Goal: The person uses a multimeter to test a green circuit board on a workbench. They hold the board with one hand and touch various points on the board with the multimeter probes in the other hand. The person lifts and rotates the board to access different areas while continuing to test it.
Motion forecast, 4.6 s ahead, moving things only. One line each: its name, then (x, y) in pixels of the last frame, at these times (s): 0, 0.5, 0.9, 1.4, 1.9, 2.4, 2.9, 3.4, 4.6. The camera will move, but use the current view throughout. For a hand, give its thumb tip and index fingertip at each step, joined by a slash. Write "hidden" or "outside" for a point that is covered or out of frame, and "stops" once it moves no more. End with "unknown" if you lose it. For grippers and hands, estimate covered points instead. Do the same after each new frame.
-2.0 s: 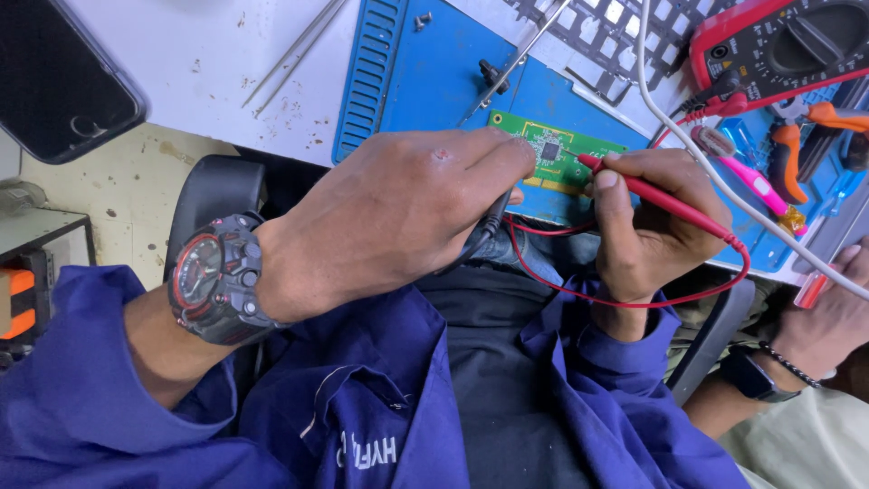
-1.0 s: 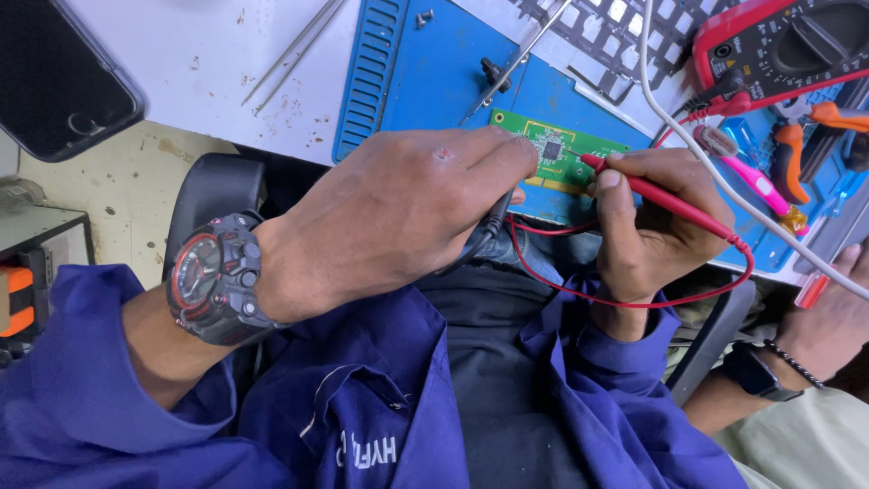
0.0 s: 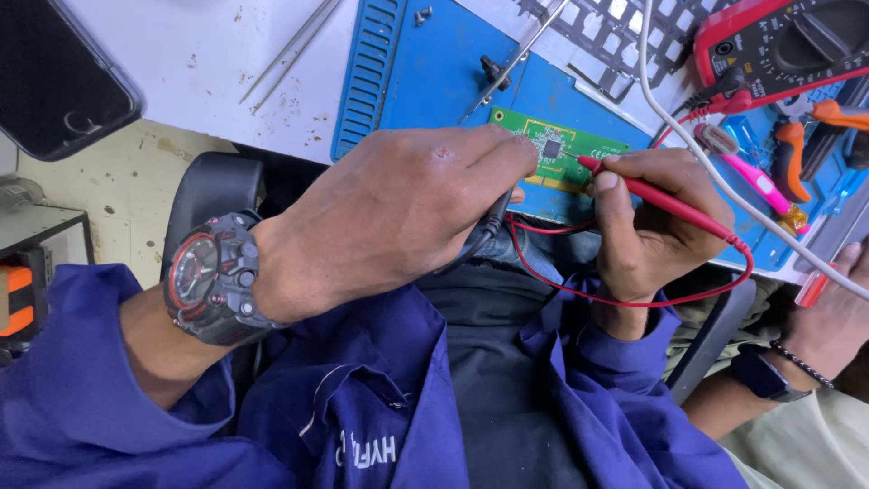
left hand: (494, 184)/(508, 182) (483, 185)/(511, 178) (485, 184)/(511, 179) (486, 184)/(509, 180) (493, 184)/(508, 180) (512, 185)/(511, 182) stops
right hand: (607, 165)/(614, 165) (605, 167)/(614, 166) (608, 167)/(615, 167) (609, 167)/(616, 168) (609, 170)/(617, 169) (615, 169)/(620, 167) (611, 172)/(616, 169) (592, 168)/(592, 166) (589, 161)/(594, 160)

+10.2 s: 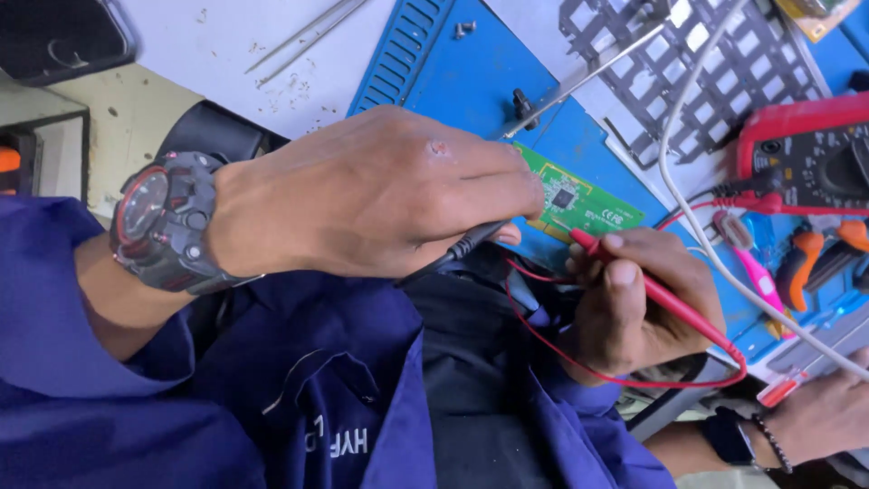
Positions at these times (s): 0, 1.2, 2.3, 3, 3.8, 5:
green circuit board: (570, 204) (567, 186) outside outside outside outside
red multimeter probe: (652, 289) (621, 212) outside outside outside outside
black multimeter probe: (482, 234) (464, 238) hidden outside outside outside
left hand: (479, 200)/(506, 218) (559, 216)/(569, 206) unknown
right hand: (624, 265)/(622, 251) (574, 216)/(595, 205) outside outside outside outside

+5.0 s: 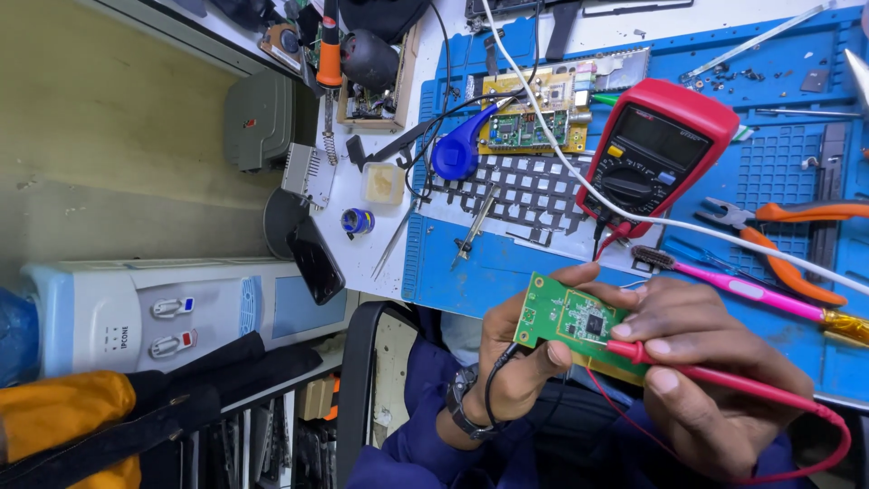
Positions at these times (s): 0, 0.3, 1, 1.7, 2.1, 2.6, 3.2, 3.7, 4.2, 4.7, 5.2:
green circuit board: (587, 326) (583, 321) (580, 314) (579, 315) (583, 310) (586, 306) (572, 306) (553, 303) (554, 303) (558, 304) (556, 313)
red multimeter probe: (699, 374) (696, 364) (682, 355) (682, 363) (719, 378) (682, 387) (651, 383) (675, 355) (668, 338) stops
black multimeter probe: (513, 349) (511, 345) (509, 337) (508, 337) (509, 333) (515, 329) (501, 330) (486, 334) stops
left hand: (562, 351)/(594, 269) (561, 347)/(592, 272) (557, 333)/(591, 257) (554, 334)/(591, 258) (558, 332)/(589, 259) (565, 329)/(591, 255) (549, 330)/(580, 252) (539, 336)/(543, 253) (536, 335)/(541, 253) (539, 336)/(551, 252) (538, 345)/(552, 261)
right hand: (659, 380)/(654, 350) (654, 368)/(649, 340) (638, 353)/(641, 330) (635, 361)/(636, 336) (671, 396)/(658, 370) (641, 401)/(615, 362) (614, 374)/(618, 352) (636, 356)/(644, 326) (631, 350)/(629, 322) (640, 350)/(635, 323) (637, 355)/(635, 329)

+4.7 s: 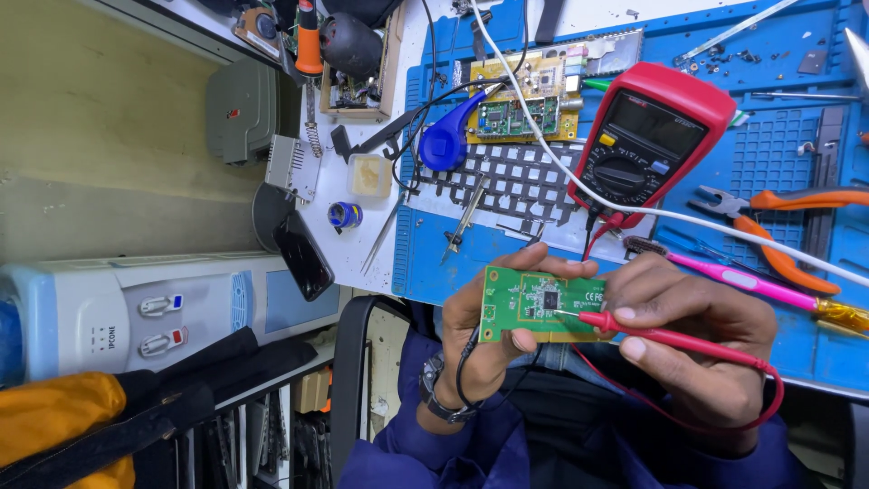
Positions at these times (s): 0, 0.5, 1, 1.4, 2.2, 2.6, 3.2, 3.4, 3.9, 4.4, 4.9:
red multimeter probe: (665, 338) (663, 343) (646, 336) stops
left hand: (528, 339)/(539, 250) (526, 349)/(540, 260) (515, 342)/(533, 258) (518, 341)/(536, 259) (511, 348)/(532, 263) (515, 344)/(535, 265) stops
right hand: (631, 349)/(626, 321) (628, 354)/(626, 328) (619, 349)/(615, 322) (622, 349)/(616, 321) (615, 349)/(609, 324) stops

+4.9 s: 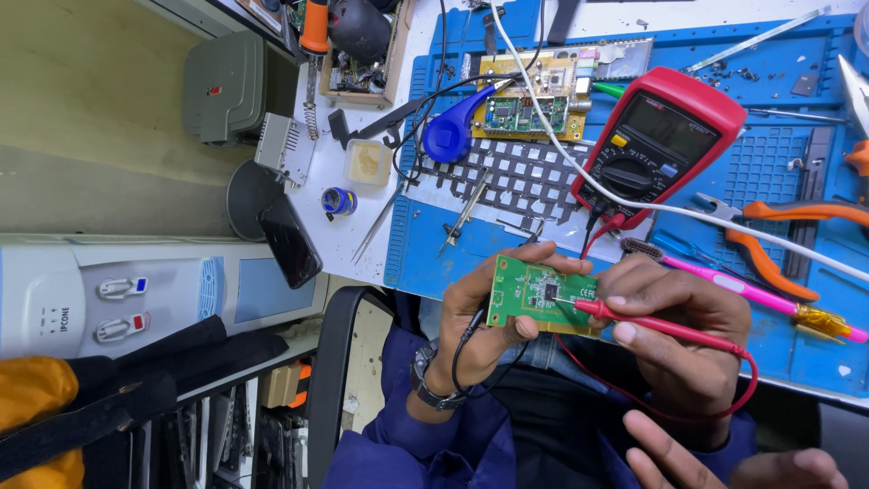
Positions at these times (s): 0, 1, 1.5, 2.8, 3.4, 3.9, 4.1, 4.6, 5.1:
green circuit board: (547, 295) (400, 270) (520, 278) (530, 285) (528, 283) (529, 287) (519, 283) (465, 296) (447, 281)
red multimeter probe: (653, 323) (629, 288) (640, 305) (633, 305) (632, 304) (633, 310) (643, 297) (539, 303) (484, 282)
black multimeter probe: (479, 316) (363, 306) (461, 296) (470, 297) (469, 296) (471, 295) (463, 293) (407, 297) (336, 266)
left hand: (533, 325)/(549, 250) (373, 289)/(374, 226) (495, 301)/(524, 229) (515, 306)/(538, 236) (513, 302)/(539, 235) (516, 304)/(540, 239) (502, 301)/(528, 237) (448, 324)/(448, 245) (311, 285)/(342, 246)
right hand: (623, 333)/(619, 310) (601, 288)/(591, 245) (630, 298)/(602, 276) (605, 313)/(602, 298) (605, 310)/(603, 295) (604, 313)/(598, 292) (618, 313)/(604, 289) (490, 341)/(509, 291) (461, 306)/(462, 285)

